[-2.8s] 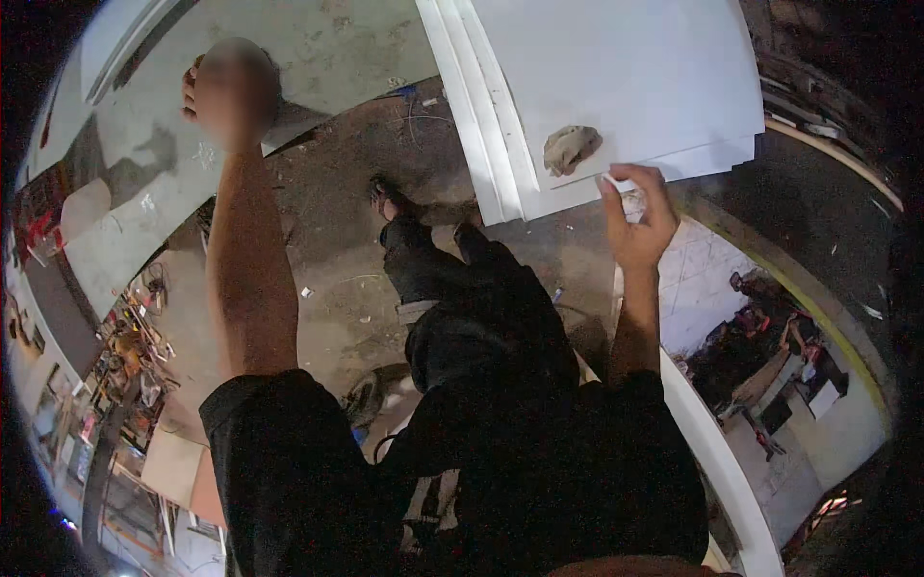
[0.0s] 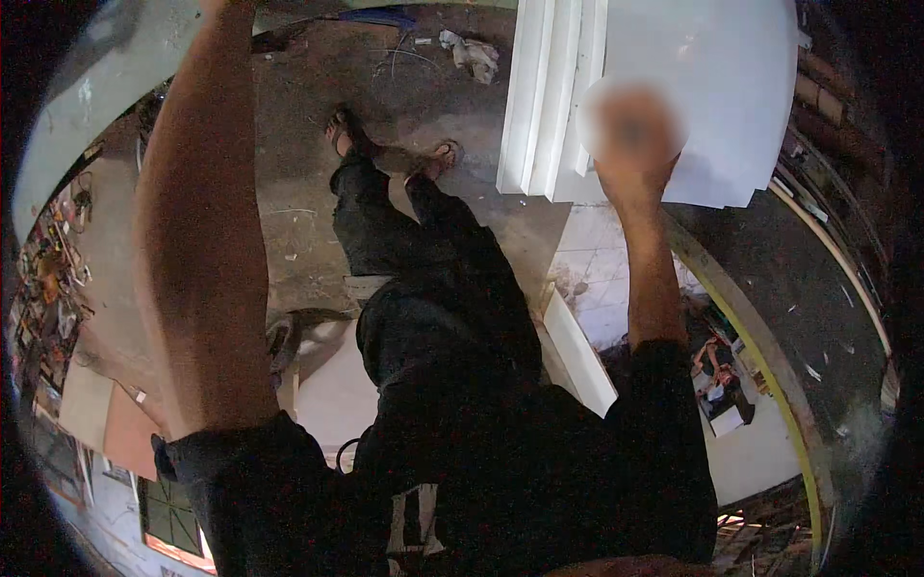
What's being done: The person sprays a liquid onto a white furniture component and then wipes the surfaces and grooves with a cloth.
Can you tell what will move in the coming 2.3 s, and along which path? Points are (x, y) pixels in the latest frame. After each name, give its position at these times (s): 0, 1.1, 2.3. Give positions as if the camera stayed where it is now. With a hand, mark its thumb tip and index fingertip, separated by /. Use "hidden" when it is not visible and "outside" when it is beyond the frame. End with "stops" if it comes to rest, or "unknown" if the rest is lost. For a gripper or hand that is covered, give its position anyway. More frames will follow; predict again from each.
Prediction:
small grey-beige cloth: (624, 137) (612, 154) (621, 105)
right hand: (597, 110)/(612, 113) (594, 124)/(602, 127) (602, 89)/(608, 95)

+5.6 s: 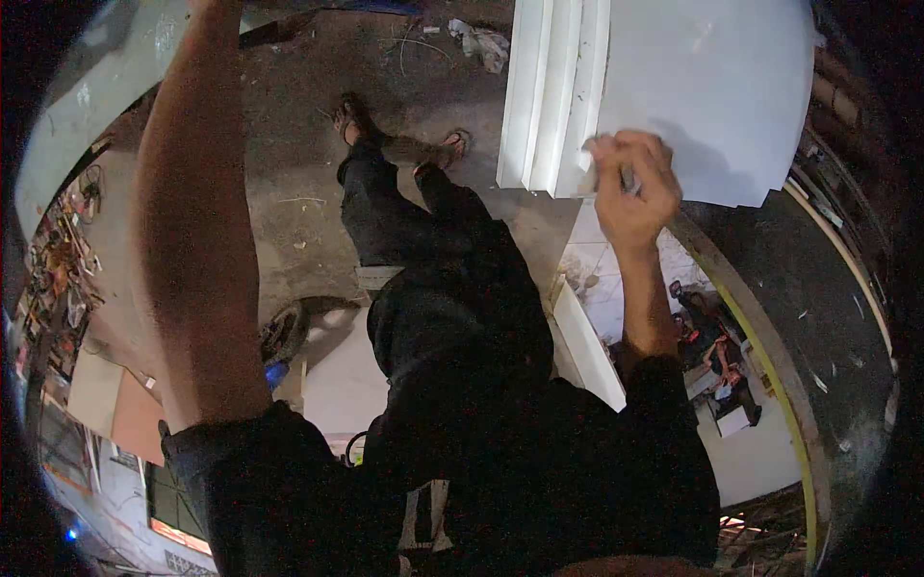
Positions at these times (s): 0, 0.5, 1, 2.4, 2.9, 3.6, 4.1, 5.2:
small grey-beige cloth: (606, 166) (603, 170) (606, 167) (604, 145) (600, 177) (605, 176) (608, 175) (603, 157)
right hand: (600, 143)/(604, 153) (598, 150)/(603, 154) (599, 147)/(595, 151) (599, 119)/(603, 129) (596, 143)/(601, 158) (654, 140)/(665, 137) (593, 159)/(604, 151) (597, 143)/(600, 144)

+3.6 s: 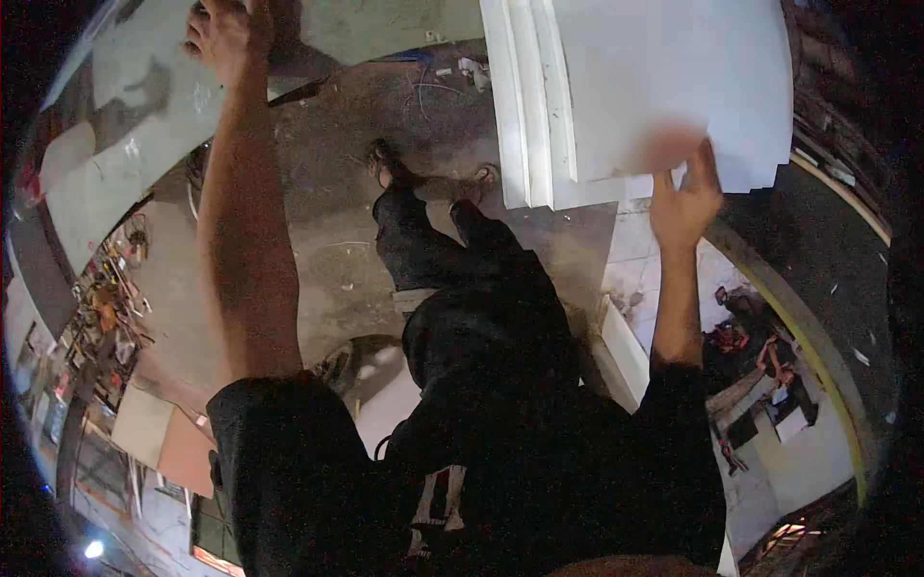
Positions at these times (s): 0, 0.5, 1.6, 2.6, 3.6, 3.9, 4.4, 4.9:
right hand: (639, 142)/(647, 137) (590, 171)/(597, 161) (591, 155)/(592, 155) (590, 150)/(597, 154) (574, 164)/(581, 168) (594, 178)/(601, 166) (567, 171)/(571, 155) (603, 176)/(605, 166)

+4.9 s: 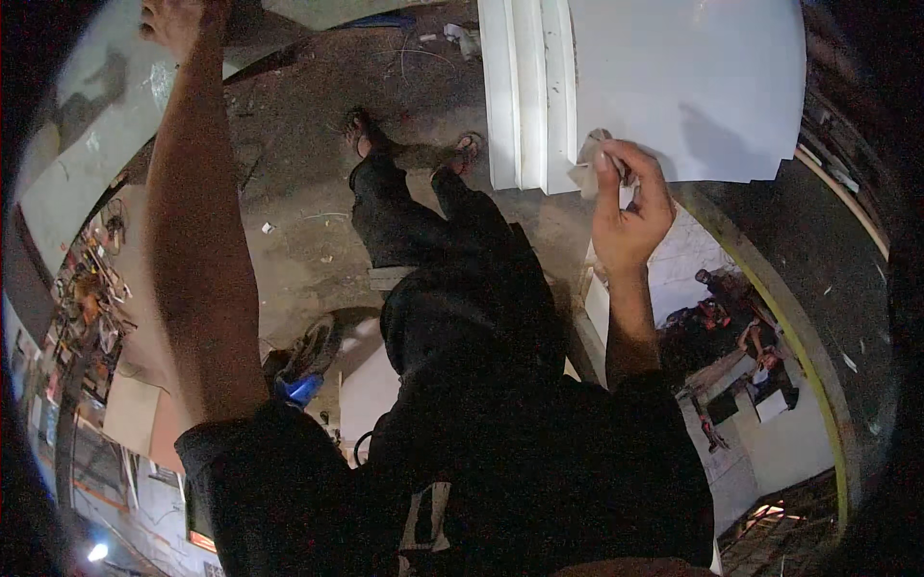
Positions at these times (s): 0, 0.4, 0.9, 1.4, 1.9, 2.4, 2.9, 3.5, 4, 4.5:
small grey-beige cloth: (591, 163) (589, 168) (581, 165) (587, 160) (578, 159) (585, 168) (583, 146) (592, 183) (581, 144) (584, 123)
right hand: (602, 157)/(604, 146) (592, 150)/(598, 133) (581, 142)/(582, 145) (577, 135)/(580, 139) (577, 138)/(581, 141) (581, 142)/(582, 150) (582, 132)/(579, 135) (581, 171)/(582, 164) (579, 111)/(584, 114) (582, 87)/(585, 94)

